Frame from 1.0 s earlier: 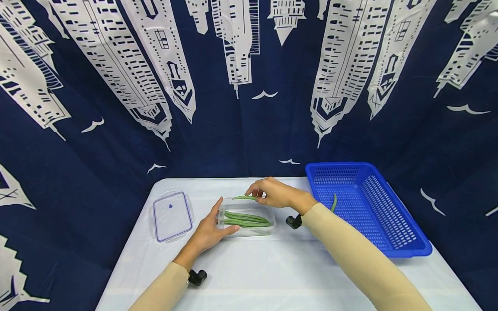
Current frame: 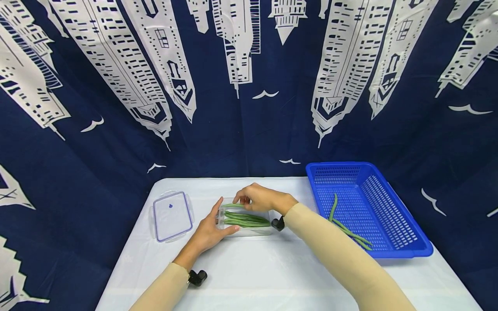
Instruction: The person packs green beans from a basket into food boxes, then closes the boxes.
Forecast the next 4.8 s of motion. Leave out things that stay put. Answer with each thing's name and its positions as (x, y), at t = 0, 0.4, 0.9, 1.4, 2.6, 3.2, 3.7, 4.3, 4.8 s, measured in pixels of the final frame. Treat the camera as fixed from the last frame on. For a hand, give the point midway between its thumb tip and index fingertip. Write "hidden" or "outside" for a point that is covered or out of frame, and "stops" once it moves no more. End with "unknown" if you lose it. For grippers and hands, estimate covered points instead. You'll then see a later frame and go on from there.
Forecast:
green bean: (240, 206) (240, 207) (240, 209) (247, 215) stops
right hand: (245, 205) (245, 207) (246, 208) (250, 206) (297, 194) (328, 196) (335, 206) (336, 215) (338, 212)

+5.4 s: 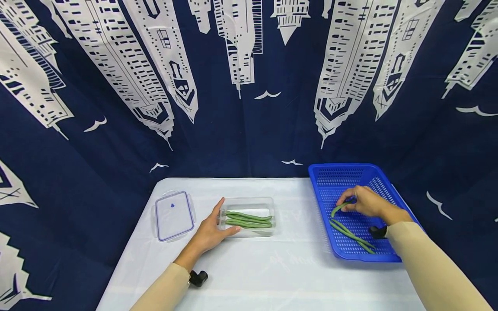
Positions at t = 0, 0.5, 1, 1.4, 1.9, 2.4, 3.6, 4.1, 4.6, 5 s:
curved green bean: (340, 206) (338, 204) (336, 197) (327, 194) (313, 193) (303, 196) (245, 215) (246, 216) hidden hidden
right hand: (344, 209) (344, 206) (344, 201) (334, 198) (322, 197) (311, 200) (252, 216) (257, 213) (286, 209) (324, 207)

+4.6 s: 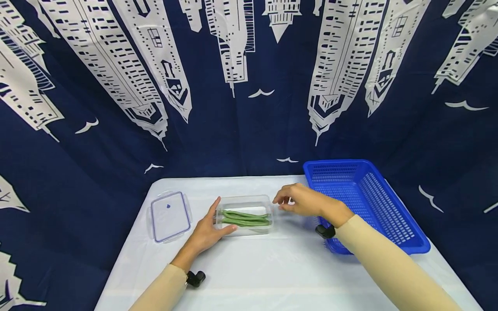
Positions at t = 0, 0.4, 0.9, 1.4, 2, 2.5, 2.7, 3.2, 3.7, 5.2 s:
green bean: (347, 229) (347, 229) (347, 229) (343, 229) (339, 218) (336, 209) (335, 206) (329, 200) (296, 195) (243, 215)
right hand: (282, 206) (319, 204) (337, 220) (337, 225) (341, 216) (338, 208) (337, 206) (334, 201) (302, 195) (246, 208)

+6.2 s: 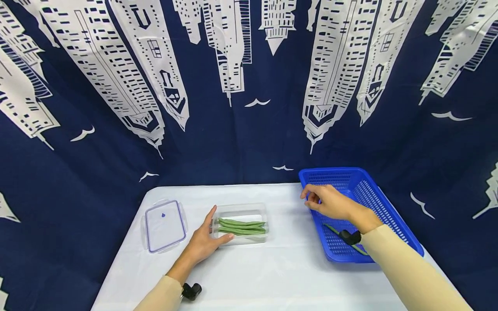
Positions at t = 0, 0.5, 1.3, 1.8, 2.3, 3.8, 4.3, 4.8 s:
green bean: (345, 238) (345, 238) (343, 237) (341, 227) (340, 216) (250, 214) (242, 221) (240, 224)
right hand: (308, 202) (331, 216) (335, 229) (334, 218) (328, 205) (249, 211) (235, 216) (235, 216)

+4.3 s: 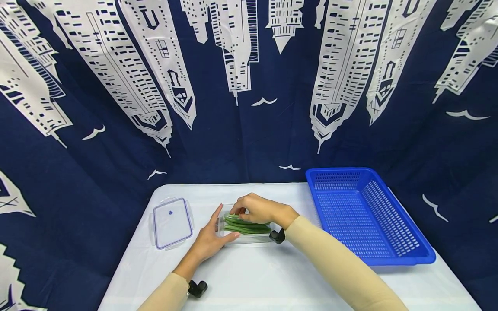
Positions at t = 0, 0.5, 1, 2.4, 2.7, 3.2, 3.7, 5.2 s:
clear plastic lid with blue seal: (172, 223) (172, 223) (172, 223) (172, 223) (173, 224) (176, 217) (182, 199) (232, 196)
left hand: (235, 218) (235, 218) (235, 218) (154, 227) (155, 230) (160, 222) (164, 202) (226, 217)
right hand: (241, 215) (241, 215) (260, 211) (267, 218) (267, 219) (267, 218) (263, 211) (258, 176)

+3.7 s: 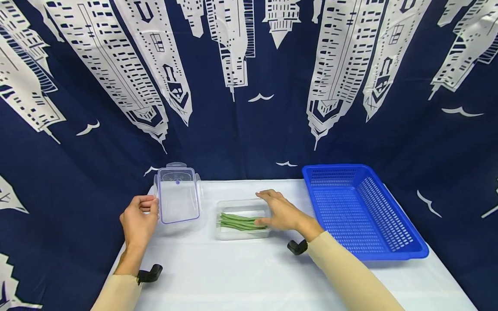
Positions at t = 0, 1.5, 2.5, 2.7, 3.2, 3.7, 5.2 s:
clear plastic lid with blue seal: (178, 195) (229, 193) (240, 198) (242, 204) (244, 210) (244, 213) (242, 214)
left hand: (160, 198) (222, 214) (211, 199) (217, 204) (221, 209) (222, 210) (223, 216)
right hand: (260, 207) (255, 173) (270, 184) (271, 190) (271, 198) (271, 201) (271, 210)

